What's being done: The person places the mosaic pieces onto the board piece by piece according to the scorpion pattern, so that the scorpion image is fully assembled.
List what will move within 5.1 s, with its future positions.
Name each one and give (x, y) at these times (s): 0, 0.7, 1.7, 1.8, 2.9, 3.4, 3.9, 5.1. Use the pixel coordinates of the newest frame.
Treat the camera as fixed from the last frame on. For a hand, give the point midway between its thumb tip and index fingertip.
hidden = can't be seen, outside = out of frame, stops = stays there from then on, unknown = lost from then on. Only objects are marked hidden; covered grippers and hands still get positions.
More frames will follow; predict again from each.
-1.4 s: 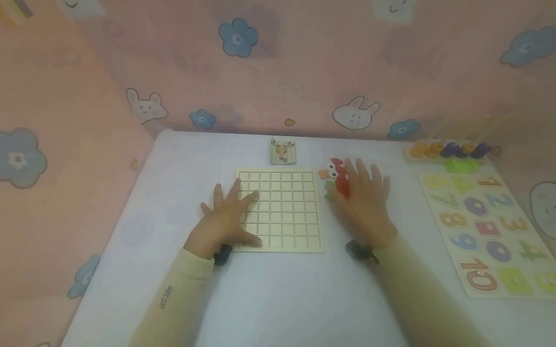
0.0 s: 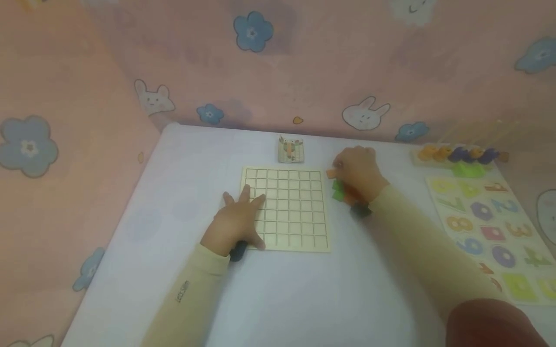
white round eye piece: hidden hidden (335, 166) (327, 165) (272, 174) stops
right hand: (343, 169) (341, 170) (339, 168) (333, 167) (280, 177) (285, 179) (287, 177) (350, 183)

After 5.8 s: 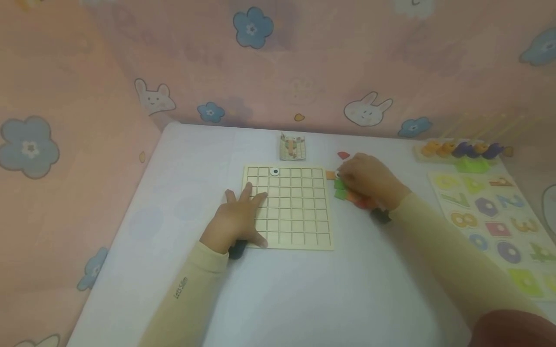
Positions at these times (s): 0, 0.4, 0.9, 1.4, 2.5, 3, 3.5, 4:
white round eye piece: (339, 174) (331, 171) (297, 172) stops
right hand: (352, 178) (337, 175) (306, 175) (303, 176) (306, 172) (352, 156) (352, 159) (351, 160)

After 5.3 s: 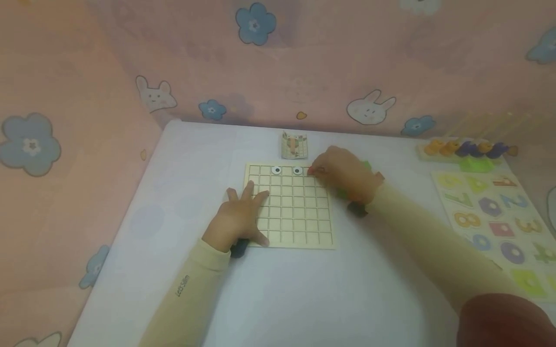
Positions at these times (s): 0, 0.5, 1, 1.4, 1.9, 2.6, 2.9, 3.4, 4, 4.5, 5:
red quarter-circle piece: (353, 165) (353, 165) (353, 165) (353, 165) (355, 165) (350, 162) (349, 161) (330, 173) (319, 180) stops
right hand: (318, 176) (315, 176) (337, 163) (367, 162) (366, 172) (357, 163) (356, 164) (335, 177) (325, 184) (325, 181) (376, 173)

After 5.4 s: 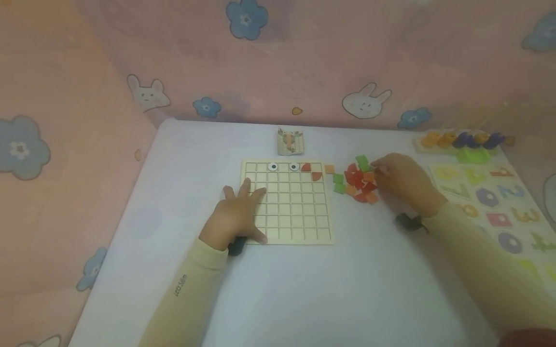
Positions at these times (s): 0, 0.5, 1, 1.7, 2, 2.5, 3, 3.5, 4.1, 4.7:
red quarter-circle piece: (376, 172) (377, 173) (379, 175) (380, 174) (376, 166) (279, 162) (262, 168) stops
right hand: (381, 170) (384, 174) (382, 173) (383, 175) (379, 169) (288, 161) (269, 169) (268, 171) (268, 172) (336, 157)

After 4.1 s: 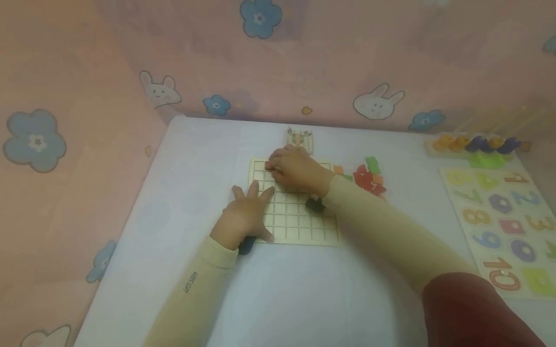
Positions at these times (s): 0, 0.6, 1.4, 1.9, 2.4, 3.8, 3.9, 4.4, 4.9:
red quarter-circle piece: (361, 170) (361, 170) (361, 170) (359, 169) (358, 168) (259, 174) stops
right hand: (277, 171) (346, 158) (368, 177) unknown

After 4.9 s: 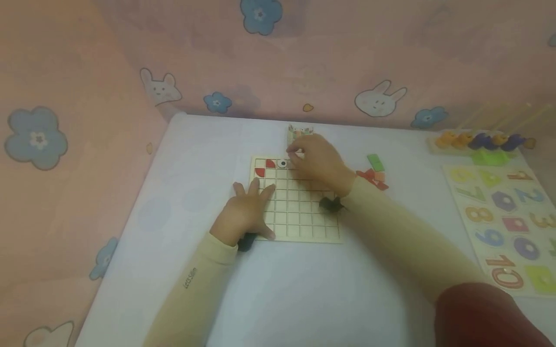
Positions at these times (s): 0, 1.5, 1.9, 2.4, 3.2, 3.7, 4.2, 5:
green square piece: hidden (351, 176) (350, 177) (335, 170) (315, 174) stops
right hand: (298, 154) (370, 184) (371, 184) (344, 176) (330, 181) (327, 180) (377, 170) (375, 163)

